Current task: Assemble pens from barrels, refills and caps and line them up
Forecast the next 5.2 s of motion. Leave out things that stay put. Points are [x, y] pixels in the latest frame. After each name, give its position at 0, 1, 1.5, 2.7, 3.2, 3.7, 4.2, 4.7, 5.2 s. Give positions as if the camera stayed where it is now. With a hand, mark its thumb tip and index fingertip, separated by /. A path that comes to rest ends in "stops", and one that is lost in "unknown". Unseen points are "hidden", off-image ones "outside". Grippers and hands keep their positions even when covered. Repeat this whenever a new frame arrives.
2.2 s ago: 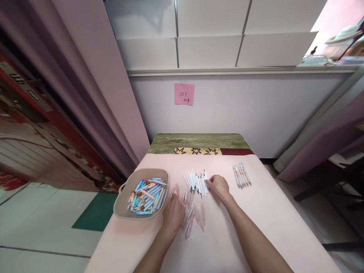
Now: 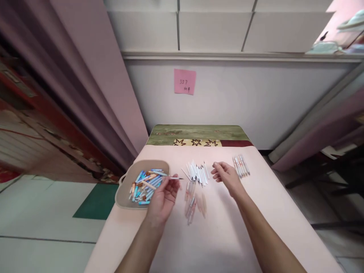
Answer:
clear pink pen barrel: [166, 177] [158, 176] [157, 178] [168, 178] [171, 177] [174, 180] [178, 176] [187, 181] [235, 161]
clear pen cap section: hidden [199, 188] [193, 183] [190, 184] [192, 184] [193, 186] [194, 185] [194, 190] [216, 180]
left hand: [170, 180]/[171, 178] [166, 177]/[166, 176] [166, 178]/[166, 177] [181, 179]/[179, 180] [182, 178]/[180, 179] [186, 179]/[182, 181] [187, 177]/[184, 178] [192, 180]/[188, 181] [190, 213]/[188, 215]
right hand: [212, 167]/[211, 173] [202, 191]/[202, 195] [196, 186]/[196, 187] [194, 187]/[195, 186] [195, 185]/[197, 187] [194, 188]/[196, 190] [195, 187]/[198, 190] [193, 194]/[194, 195] [235, 169]/[236, 169]

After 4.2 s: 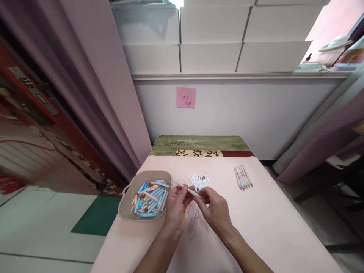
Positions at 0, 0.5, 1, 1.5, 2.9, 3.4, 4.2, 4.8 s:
clear pink pen barrel: [180, 186] [189, 191] [236, 171] [234, 173] stops
clear pen cap section: [196, 195] [195, 201] [218, 191] [237, 183] stops
clear pink pen barrel: hidden hidden [175, 196] [175, 196] [183, 187] [178, 197] [181, 202] [164, 199]
white pen refill: hidden hidden hidden [209, 184] [203, 181] [215, 185] [195, 190] [168, 200]
left hand: [189, 186]/[186, 188] [194, 190]/[190, 191] [193, 224]/[191, 227] [181, 220]/[183, 213] [184, 187]/[184, 185] [180, 196]/[179, 194] [181, 201]/[181, 201] [163, 198]/[165, 196]
right hand: [196, 197]/[200, 200] [195, 205]/[196, 206] [237, 179]/[239, 180] [219, 188]/[222, 194] [207, 191]/[205, 186] [212, 186]/[211, 191] [192, 195]/[188, 194] [200, 198]/[198, 196]

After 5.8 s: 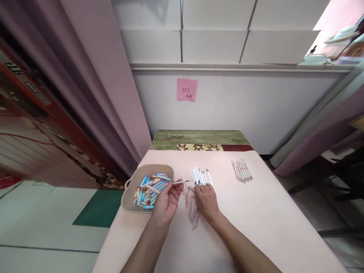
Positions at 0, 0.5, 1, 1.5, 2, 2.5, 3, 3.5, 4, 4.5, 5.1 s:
clear pink pen barrel: [173, 184] [177, 179] [178, 177] [187, 179] [190, 180] [193, 182] [193, 183] [194, 182] [199, 177] [209, 186] [236, 164]
white pen refill: [181, 183] [186, 182] [189, 181] hidden hidden hidden hidden hidden hidden hidden hidden
clear pen cap section: [195, 193] [213, 183] [215, 185] [205, 184] [207, 185] [210, 188] [209, 190] [207, 191] [208, 190] [215, 198] hidden
left hand: [173, 184]/[174, 181] [178, 180]/[179, 180] [181, 178]/[181, 178] [191, 179]/[189, 180] [193, 178]/[191, 181] [196, 179]/[193, 182] [197, 181]/[194, 183] [198, 182]/[196, 184] [201, 182]/[199, 182] [209, 189]/[205, 188] [193, 207]/[191, 208]
right hand: [198, 192]/[195, 193] [216, 187]/[212, 184] [219, 189]/[214, 186] [211, 189]/[210, 186] [212, 190]/[212, 188] [209, 192]/[211, 188] [210, 192]/[211, 191] [210, 194]/[210, 201] [206, 195]/[208, 202] [212, 203]/[213, 205] [236, 172]/[237, 174]

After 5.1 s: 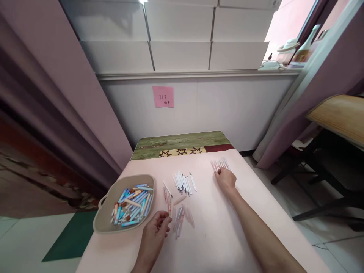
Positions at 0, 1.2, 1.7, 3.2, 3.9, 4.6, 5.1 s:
clear pink pen barrel: [214, 166] [212, 175] stops
clear pink pen barrel: [179, 220] [179, 220] [182, 221] [161, 242] [169, 238] [162, 228] [154, 230]
white pen refill: hidden hidden hidden [187, 226] [178, 230] [169, 220] [170, 223]
translucent pink pen cap section: [189, 218] [189, 218] [189, 218] hidden hidden [189, 217] [192, 227]
left hand: [171, 217]/[171, 218] [178, 225]/[178, 223] [180, 225]/[179, 227] [167, 232]/[167, 230] [170, 231]/[171, 229] [163, 224]/[164, 223] [161, 222]/[163, 223]
right hand: [217, 173]/[218, 175] [211, 180]/[215, 181] [209, 180]/[211, 182] [183, 235]/[182, 230] [179, 236]/[178, 224] [199, 224]/[199, 226] [199, 232]/[196, 227]

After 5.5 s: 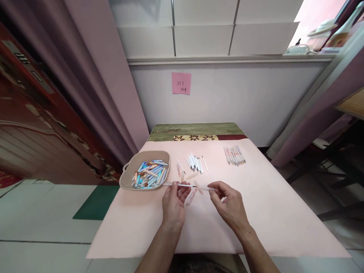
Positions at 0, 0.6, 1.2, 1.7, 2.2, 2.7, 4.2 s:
clear pink pen barrel: [172, 184] [179, 183] [181, 183] [179, 183] [181, 182] [181, 181] hidden
translucent pink pen cap section: [206, 188] [199, 188] [198, 189] [196, 187] [196, 188] [197, 189] hidden
left hand: [177, 182]/[179, 183] [185, 181]/[186, 183] [188, 181]/[189, 183] [187, 181]/[188, 183] [188, 181]/[189, 184] [188, 181]/[189, 183] [182, 189]/[183, 188]
right hand: [213, 191]/[209, 189] [207, 192]/[205, 189] [204, 190]/[205, 192] [203, 191]/[204, 192] [203, 191]/[204, 194] [201, 192]/[203, 191] [208, 165]/[208, 164]

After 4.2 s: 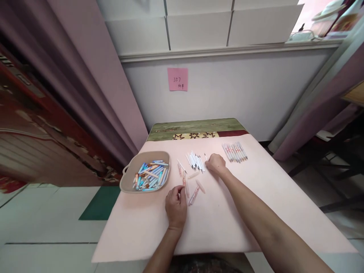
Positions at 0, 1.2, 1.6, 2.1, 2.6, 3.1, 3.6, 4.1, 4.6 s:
clear pink pen barrel: [194, 196] [185, 186] [184, 177] [181, 178] [178, 179] [184, 178] [180, 178] [173, 181] [176, 178]
white pen refill: [206, 159] [223, 162] [216, 158] [211, 160] [201, 166] [203, 171] [187, 174] [180, 180] [186, 181]
translucent pink pen cap section: [201, 186] [201, 186] [201, 186] [201, 186] [201, 186] [200, 185] [199, 185] [198, 184] [211, 187]
left hand: [183, 190]/[185, 189] [188, 191]/[186, 189] [183, 174]/[187, 174] [178, 178]/[182, 177] [177, 179]/[177, 179] [181, 180]/[182, 177] [177, 179]/[180, 177] [175, 180]/[175, 178] [177, 178]/[179, 177]
right hand: [209, 163]/[209, 163] [221, 162]/[220, 160] [216, 164]/[216, 166] [215, 165]/[214, 164] [199, 168]/[198, 168] [196, 173]/[197, 173] [188, 179]/[193, 168] [199, 187]/[202, 188] [206, 186]/[207, 186]

